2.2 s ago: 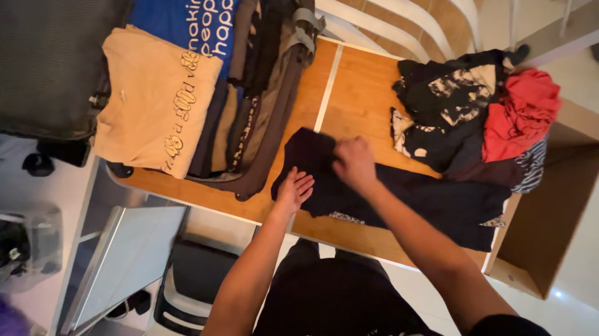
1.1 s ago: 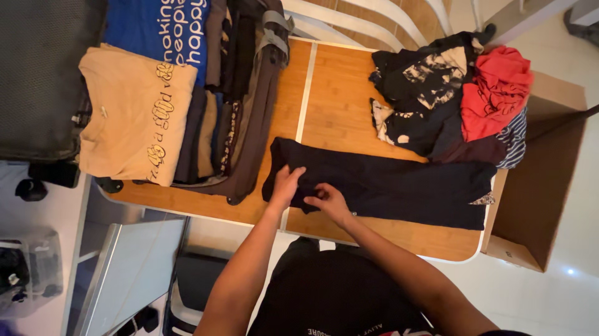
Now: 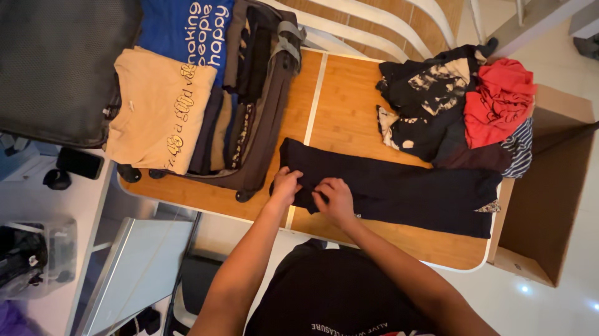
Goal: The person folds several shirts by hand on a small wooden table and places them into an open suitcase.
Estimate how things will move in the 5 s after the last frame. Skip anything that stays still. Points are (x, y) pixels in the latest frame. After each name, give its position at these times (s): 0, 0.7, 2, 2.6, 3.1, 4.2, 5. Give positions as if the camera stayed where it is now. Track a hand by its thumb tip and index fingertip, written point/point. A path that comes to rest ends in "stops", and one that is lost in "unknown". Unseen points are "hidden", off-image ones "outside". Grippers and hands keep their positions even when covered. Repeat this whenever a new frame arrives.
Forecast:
black shirt with patterned neckline and pocket: (386, 190) (385, 186) (382, 188) (386, 191) (376, 186) (345, 183) (340, 185)
left hand: (301, 174)/(297, 170) (309, 170)/(303, 166) (283, 144)/(277, 144) (391, 172)/(390, 168) (406, 180)/(407, 180) (365, 159)/(383, 169) (365, 177)/(363, 167)
right hand: (315, 194)/(318, 190) (339, 152)/(346, 140) (346, 202)/(346, 189) (453, 205)/(465, 203) (469, 195)/(494, 200) (383, 192)/(394, 168) (402, 197)/(418, 195)

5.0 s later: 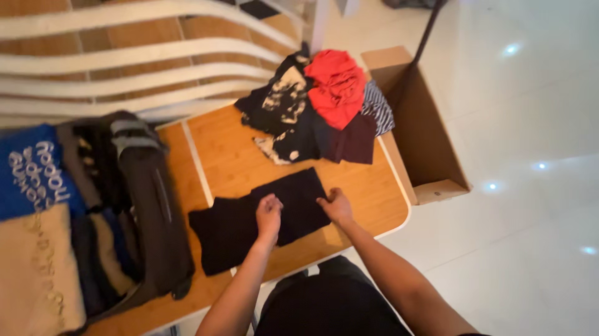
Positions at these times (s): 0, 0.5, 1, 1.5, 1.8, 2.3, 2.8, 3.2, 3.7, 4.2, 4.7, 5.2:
black shirt with patterned neckline and pocket: (262, 219) (261, 219) (268, 218) (274, 216) (272, 214) (274, 213) (272, 213) (274, 210) (282, 208) (284, 205) (284, 207) (275, 207)
left hand: (277, 201)/(272, 193) (290, 198)/(289, 198) (289, 184)/(302, 188) (309, 222)/(304, 214) (306, 199)/(310, 201) (308, 183)/(310, 188) (288, 188)/(296, 194) (281, 194)/(291, 197) (271, 201)/(278, 198) (260, 206)/(261, 199) (248, 196)/(245, 199) (275, 206)/(276, 203)
right hand: (319, 200)/(333, 191) (319, 196)/(324, 195) (305, 205)/(308, 189) (319, 194)/(323, 182) (312, 197)/(317, 184) (305, 206)/(308, 195) (293, 222)/(293, 195) (289, 229)/(289, 199) (306, 210)/(306, 195) (299, 232)/(293, 207) (305, 218)/(304, 203) (290, 203)/(298, 193)

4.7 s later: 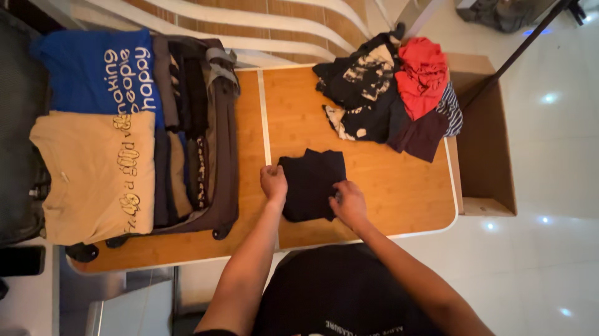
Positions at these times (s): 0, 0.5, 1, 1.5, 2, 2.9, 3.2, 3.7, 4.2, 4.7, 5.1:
black shirt with patterned neckline and pocket: (312, 185) (301, 182) (321, 147) (321, 178) (321, 184) (315, 182) stops
left hand: (280, 164)/(275, 166) (303, 181)/(302, 179) (287, 156)/(302, 155) (293, 178)/(292, 178) (291, 176)/(292, 173) (290, 189)/(287, 197) (284, 181)/(288, 176) (292, 186)/(291, 192) (295, 202)/(291, 211) (299, 206)/(292, 216) (297, 207)/(294, 216)
right hand: (331, 201)/(334, 187) (318, 182)/(327, 176) (313, 182)/(321, 169) (330, 203)/(338, 192) (343, 164)/(344, 163) (342, 182)/(355, 173) (343, 183)/(338, 174) (350, 178)/(346, 175) (340, 194)/(343, 195) (348, 186)/(352, 186) (345, 182)/(341, 182)

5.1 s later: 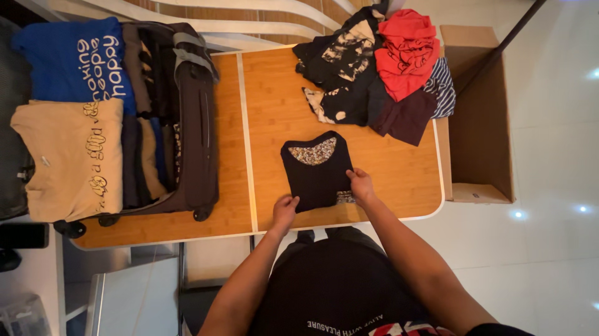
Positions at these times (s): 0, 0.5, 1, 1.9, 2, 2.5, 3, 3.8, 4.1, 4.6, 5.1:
black shirt with patterned neckline and pocket: (316, 172) (319, 173) (324, 172) (310, 177) (300, 182) (229, 194) (147, 181) (54, 101) (49, 75) (57, 51) (54, 46)
left hand: (298, 196)/(296, 205) (304, 186)/(293, 178) (320, 151)/(315, 137) (288, 170)/(288, 162) (275, 177)/(277, 171) (186, 184)/(197, 179) (95, 173)/(113, 166) (1, 95)/(21, 92) outside/(17, 66) (19, 55)/outside (67, 92)/(60, 84)
right hand: (347, 169)/(343, 170) (342, 186)/(351, 180) (328, 200)/(325, 211) (339, 179)/(330, 176) (329, 183)/(320, 179) (265, 187)/(256, 178) (184, 162)/(178, 160) (85, 84)/(81, 78) (74, 52)/(70, 47) (83, 71)/(94, 27) (92, 89)/(77, 79)

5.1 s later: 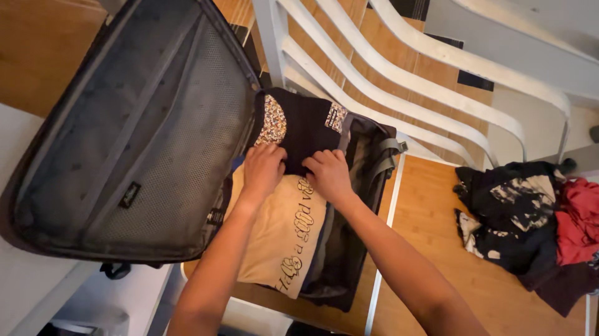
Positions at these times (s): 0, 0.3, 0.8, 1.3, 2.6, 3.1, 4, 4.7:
black shirt with patterned neckline and pocket: (299, 131) (297, 127) (303, 132) (308, 139) (301, 136) stops
left hand: (282, 164)/(284, 158) (279, 175)/(282, 154) (302, 142)/(289, 133) (307, 153)/(293, 122) (302, 151)/(283, 112) (307, 158)/(284, 116) (299, 164)/(283, 134) (271, 210)/(262, 188)
right hand: (309, 175)/(304, 164) (300, 174)/(303, 161) (300, 161)/(308, 121) (303, 172)/(314, 134) (299, 170)/(317, 127) (299, 170)/(317, 128) (295, 177)/(311, 139) (268, 257)/(275, 203)

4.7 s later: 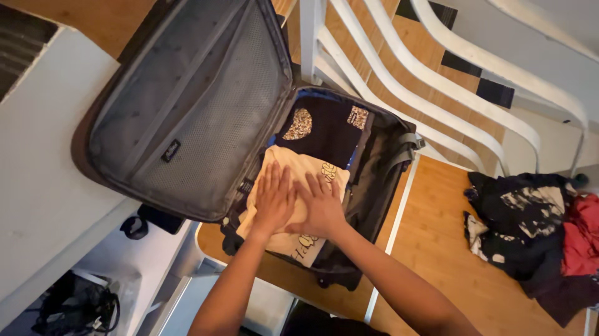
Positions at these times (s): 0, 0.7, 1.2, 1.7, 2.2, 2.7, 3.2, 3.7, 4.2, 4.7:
red shirt: (581, 235) (581, 235) (581, 235) (581, 235) (581, 235) (587, 218) (592, 215) (588, 224) (494, 251) (433, 274)
left hand: (293, 188)/(285, 166) (296, 190)/(288, 171) (350, 202)/(345, 183) (399, 224)/(397, 203) (440, 229)/(440, 210) (500, 245)/(502, 227) (496, 243)/(494, 225) (482, 220)/(474, 221) (435, 250)/(439, 252) (372, 270)/(379, 268)
right hand: (289, 231)/(298, 181) (296, 230)/(310, 189) (342, 236)/(357, 200) (405, 234)/(424, 211) (483, 236)/(505, 227) (525, 228)/(551, 220) (551, 222)/(560, 219) (534, 239)/(542, 233) (431, 278)/(434, 272) (399, 313)/(401, 297)

